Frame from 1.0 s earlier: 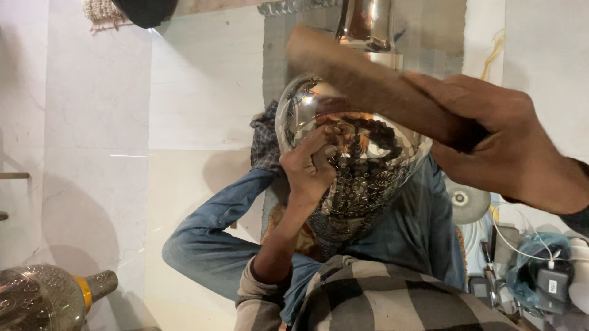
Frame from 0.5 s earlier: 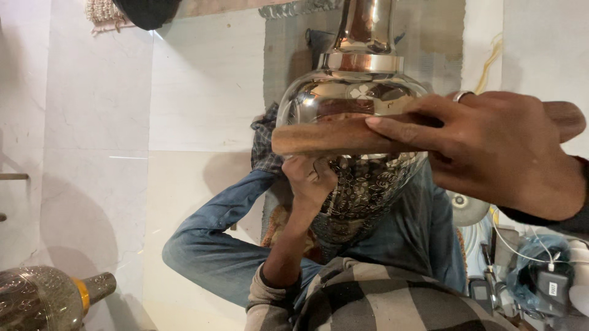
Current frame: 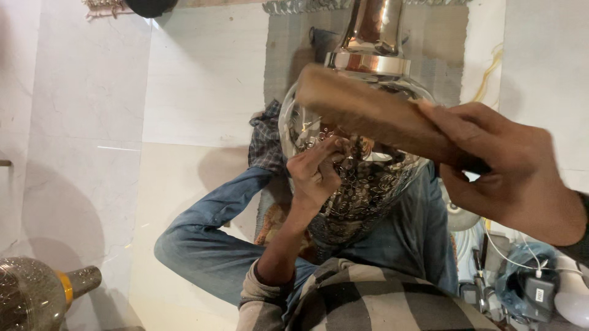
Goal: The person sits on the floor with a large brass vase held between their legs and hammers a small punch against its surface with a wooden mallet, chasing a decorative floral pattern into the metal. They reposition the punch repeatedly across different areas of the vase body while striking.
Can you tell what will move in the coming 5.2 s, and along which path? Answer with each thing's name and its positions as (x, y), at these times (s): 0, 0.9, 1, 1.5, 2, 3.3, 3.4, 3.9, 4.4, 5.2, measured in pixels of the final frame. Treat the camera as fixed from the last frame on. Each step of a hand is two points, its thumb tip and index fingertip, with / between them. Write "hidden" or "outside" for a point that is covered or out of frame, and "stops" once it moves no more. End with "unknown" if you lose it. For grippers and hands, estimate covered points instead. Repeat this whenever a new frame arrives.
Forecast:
wooden mallet stick: (405, 127) (449, 191) (448, 207) (435, 207) (429, 190) (416, 108) (461, 81) (411, 110) (464, 90) (467, 138)
small metal punch: (341, 147) (325, 109) (349, 109) (368, 106) (359, 110) (371, 123) (376, 121) (372, 130) (378, 131) (379, 146)
left hand: (324, 153)/(338, 141) (333, 127)/(332, 102) (345, 127)/(349, 100) (361, 125)/(370, 96) (345, 134)/(366, 99) (354, 134)/(383, 112) (354, 134)/(383, 112) (353, 136)/(383, 118) (357, 140)/(383, 127) (356, 146)/(386, 141)
right hand: (453, 166)/(413, 121) (422, 223)/(444, 192) (419, 234)/(434, 210) (399, 247)/(406, 240) (393, 225)/(403, 213) (444, 158)/(451, 139) (443, 151)/(449, 134) (436, 162)/(447, 147) (436, 165)/(444, 151) (425, 187)/(441, 183)

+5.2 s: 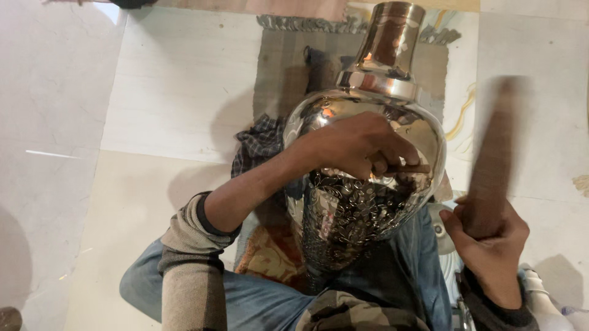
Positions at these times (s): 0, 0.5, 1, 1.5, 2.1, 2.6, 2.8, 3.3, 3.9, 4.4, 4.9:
wooden mallet stick: (491, 165) (530, 242) (457, 223) (445, 227) (429, 209) (478, 154) (441, 152) (447, 153) (480, 166) (435, 152) (443, 114)
small metal punch: (408, 169) (401, 178) (401, 183) (391, 187) (412, 142) (410, 141) (405, 146) (408, 157) (406, 160) (397, 153) (393, 142)
left hand: (379, 168)/(416, 164) (374, 170)/(415, 175) (374, 172)/(408, 185) (376, 179)/(403, 185) (386, 155)/(420, 132) (384, 146)/(421, 129) (389, 147)/(423, 141) (374, 157)/(419, 153) (378, 158)/(417, 157) (377, 157)/(413, 148) (372, 154)/(399, 134)
right hand: (447, 214)/(464, 210) (439, 234)/(462, 232) (430, 241)/(441, 246) (418, 255)/(437, 250) (394, 249)/(404, 236) (435, 208)/(446, 192) (462, 199)/(472, 184) (446, 205)/(456, 186) (441, 211)/(451, 203) (456, 198)/(463, 181) (463, 181)/(470, 158)

